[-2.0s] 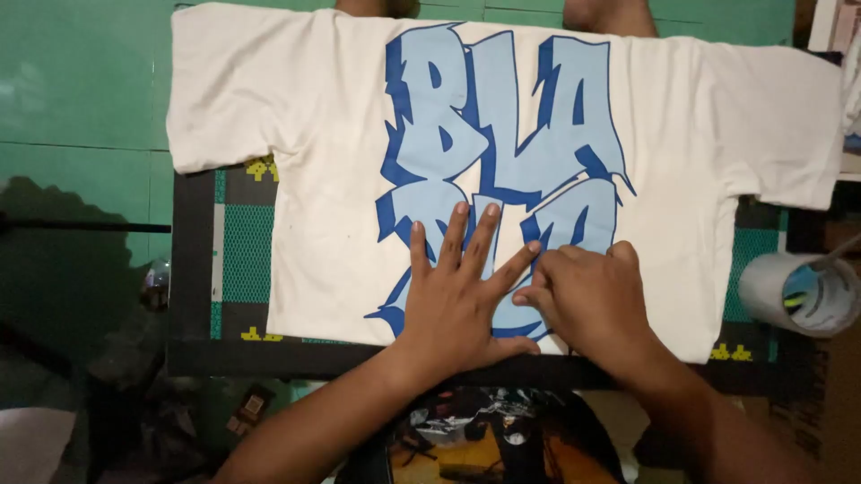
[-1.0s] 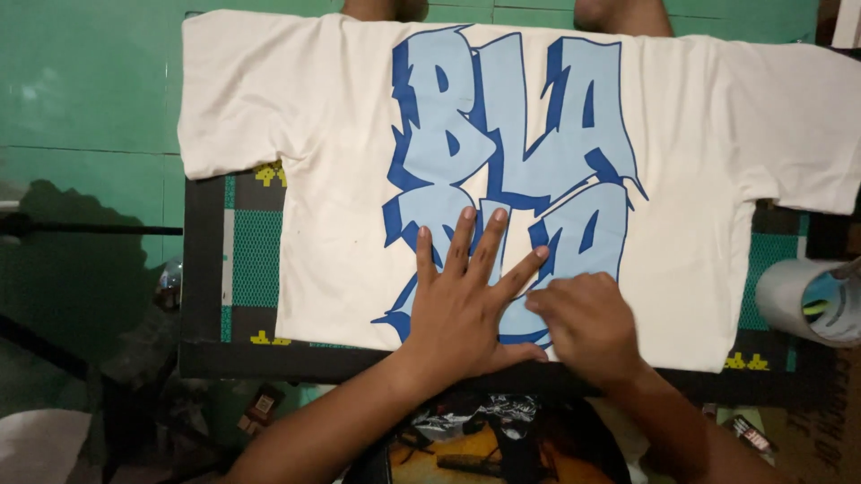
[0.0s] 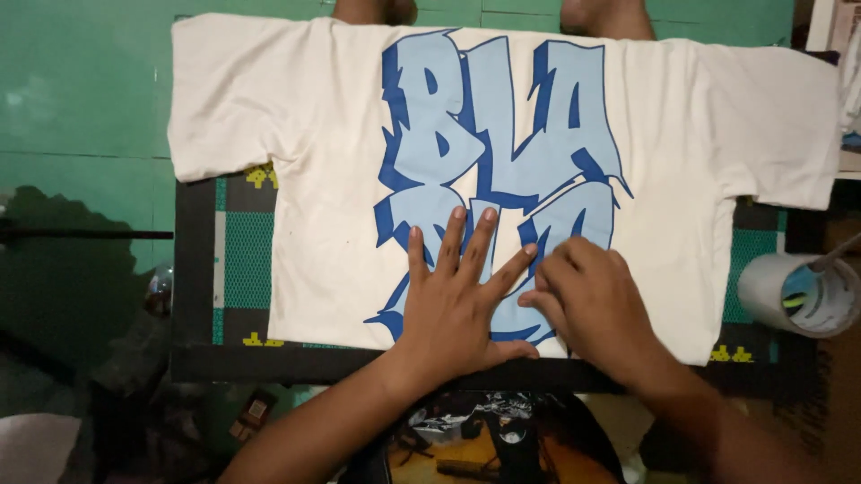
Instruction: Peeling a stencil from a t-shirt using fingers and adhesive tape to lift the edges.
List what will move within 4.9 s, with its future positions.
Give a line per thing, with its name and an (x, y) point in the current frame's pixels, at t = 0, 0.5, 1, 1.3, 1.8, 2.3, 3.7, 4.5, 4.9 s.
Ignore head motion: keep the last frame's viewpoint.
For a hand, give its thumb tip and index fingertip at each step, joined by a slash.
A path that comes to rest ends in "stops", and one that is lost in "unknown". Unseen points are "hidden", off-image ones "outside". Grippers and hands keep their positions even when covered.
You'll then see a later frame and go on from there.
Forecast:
left hand: (544, 348)/(532, 242) (538, 350)/(532, 246) (541, 348)/(530, 244) (541, 352)/(532, 246) (540, 348)/(532, 245) (541, 354)/(529, 245) (542, 350)/(528, 244) (533, 353)/(510, 333) (537, 357)/(536, 285)
right hand: (522, 299)/(549, 294) (530, 316)/(528, 309) (522, 307)/(532, 298) (560, 308)/(552, 290) (535, 309)/(528, 302) (530, 299)/(530, 295) (522, 308)/(529, 283) (601, 304)/(601, 282) (609, 304)/(608, 284)

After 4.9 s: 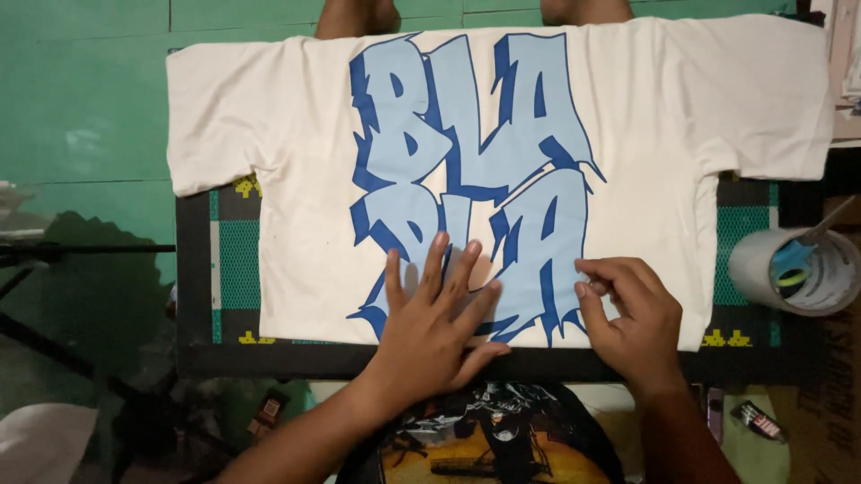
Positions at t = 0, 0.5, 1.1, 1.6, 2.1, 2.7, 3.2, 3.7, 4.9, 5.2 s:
roll of clear adhesive tape: (792, 272) (792, 272) (792, 272) (792, 272) (792, 272) (792, 272) (792, 272) (792, 272) (810, 245) (821, 245)
small crumpled wad of tape: (584, 278) (593, 288) (598, 266) (615, 273) (617, 285) (615, 291) (650, 235) (646, 208) stops
left hand: (510, 344)/(500, 271) (517, 325)/(494, 313) (525, 300)/(507, 220) (535, 282)/(517, 192) (546, 303)/(532, 234) (557, 291)/(556, 282) (546, 295)/(554, 276) (541, 296)/(555, 276) (562, 305)/(571, 291) (561, 305)/(571, 293)
right hand: (585, 289)/(582, 268) (585, 293)/(604, 285) (603, 278)/(596, 253) (623, 274)/(621, 245) (627, 284)/(623, 266) (611, 286)/(628, 263) (676, 242)/(674, 205) (711, 248)/(712, 235) (781, 287)/(806, 283) (793, 285)/(817, 288)

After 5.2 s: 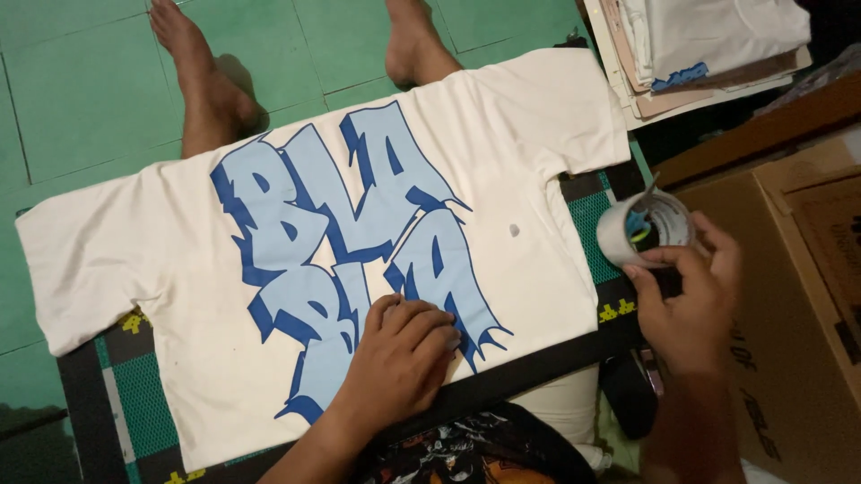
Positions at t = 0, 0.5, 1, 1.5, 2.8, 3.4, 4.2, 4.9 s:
roll of clear adhesive tape: (646, 230) (677, 187) (439, 267) (418, 263) (412, 244) stops
blue and green scissors: (638, 219) (638, 219) (638, 219) (638, 219) (566, 212) (303, 300) (310, 284) (375, 238)
left hand: (452, 351)/(456, 337) (451, 354)/(454, 338) (433, 354)/(361, 283) (400, 325)/(342, 272) (396, 340)/(370, 296) (248, 315)/(217, 265) (266, 280)/(260, 275) (247, 268)/(248, 267)
right hand: (633, 271)/(649, 268) (654, 236)/(672, 233) (445, 317)/(454, 305) (433, 289)/(437, 278) (583, 237)/(585, 215) (380, 261)/(336, 295) (344, 301)/(334, 267) (377, 281)/(409, 241)

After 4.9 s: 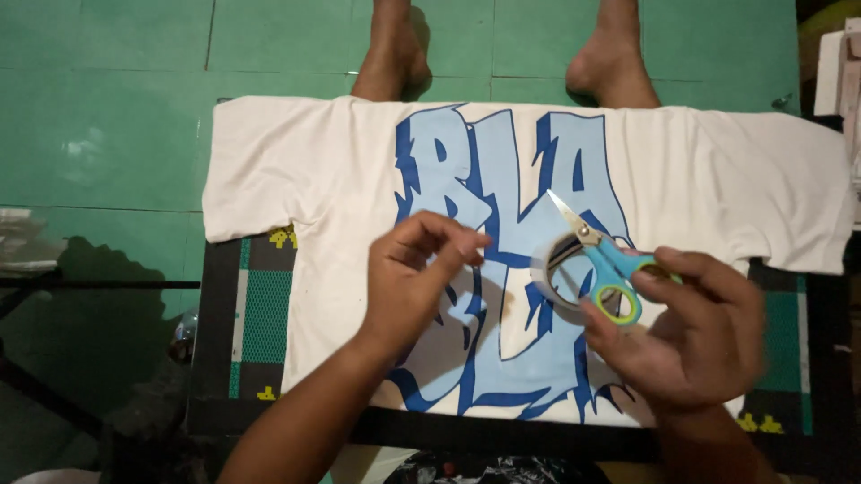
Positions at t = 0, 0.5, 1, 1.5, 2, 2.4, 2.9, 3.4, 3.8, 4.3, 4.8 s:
blue and green scissors: (605, 261) (667, 364) (634, 352) stops
small crumpled wad of tape: (675, 293) (675, 293) hidden hidden hidden hidden hidden hidden hidden (859, 380) hidden
left hand: (473, 245)/(469, 243) (453, 221)/(460, 227) (493, 238)/(499, 240) (549, 351)/(558, 345) (413, 378)/(419, 367) (395, 374)/(416, 358) (440, 436)/(452, 431) (439, 342)/(475, 351) (482, 348)/(503, 338) (552, 338)/(558, 325) (573, 341)/(580, 327)
right hand: (583, 303)/(646, 280) (676, 399)/(701, 381) (677, 313)/(686, 282) (574, 358)/(599, 333) (414, 370)/(393, 366) (425, 344)/(424, 342) (426, 479)/(435, 420) (478, 348)/(489, 340) (638, 339)/(654, 304) outside outside

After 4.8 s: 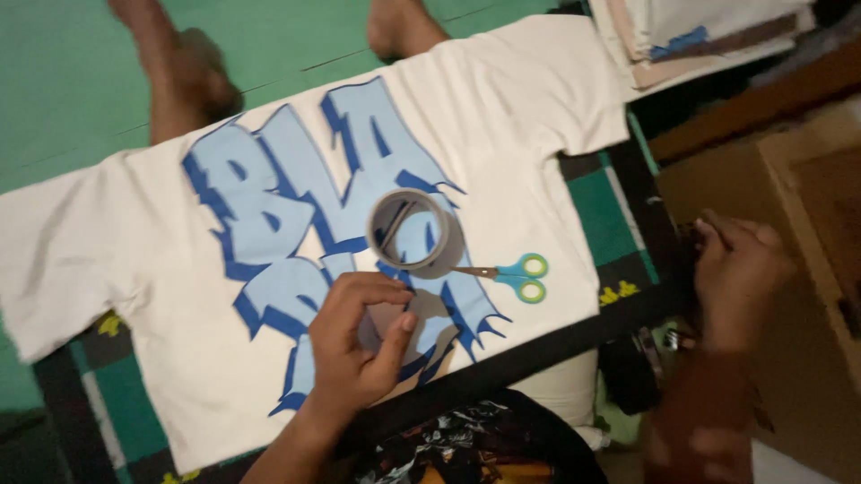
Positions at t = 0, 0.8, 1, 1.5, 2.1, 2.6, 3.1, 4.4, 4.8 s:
roll of clear adhesive tape: (409, 231) (409, 231) (397, 243) (414, 238) (392, 256) (382, 285) (379, 274) (381, 269) (379, 266)
left hand: (408, 317)/(407, 301) (304, 304)/(300, 268) (303, 286)/(295, 264) (307, 296)/(297, 266) (318, 301)/(277, 249) (327, 316)/(279, 239) (337, 328)/(274, 258) (333, 338)/(280, 276) (317, 330)/(277, 273)
right hand: (712, 235)/(713, 217) (488, 262)/(474, 268) (411, 221)/(408, 245) (446, 247)/(413, 241) (405, 285)/(394, 266) (398, 308)/(395, 296) (379, 318)/(365, 253) (407, 268)/(393, 261) (410, 249)/(391, 265)

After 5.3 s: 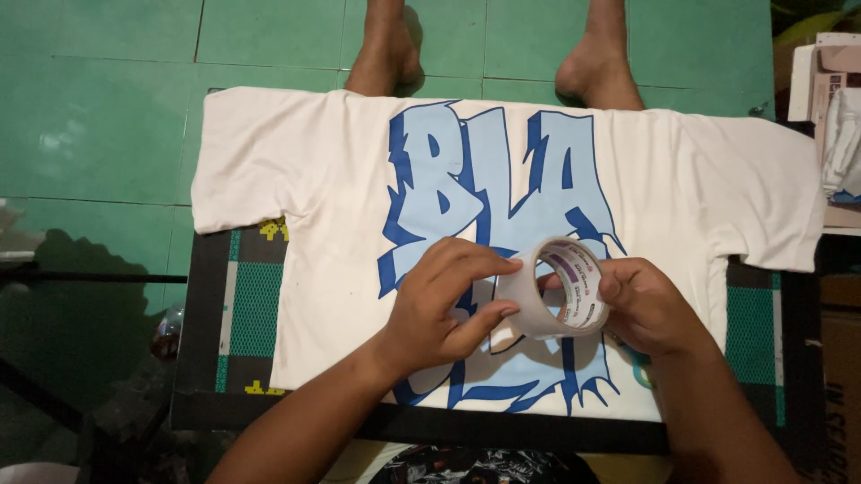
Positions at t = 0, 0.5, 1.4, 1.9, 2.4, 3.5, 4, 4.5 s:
roll of clear adhesive tape: (554, 286) (552, 288) (548, 286) (556, 283) (559, 287) (564, 303) (563, 334) (565, 335)
left hand: (520, 305)/(516, 264) (509, 295)/(512, 275) (486, 279)/(503, 275) (500, 292)/(507, 283) (514, 300)/(525, 297) (530, 301)/(532, 305) (521, 305)/(523, 312) (522, 319)/(525, 308)
right hand: (611, 273)/(558, 291) (611, 275)/(559, 296) (565, 376)/(559, 219) (588, 316)/(557, 267) (617, 278)/(563, 288) (574, 299)/(564, 309) (592, 290)/(547, 292) (589, 288)/(544, 295)

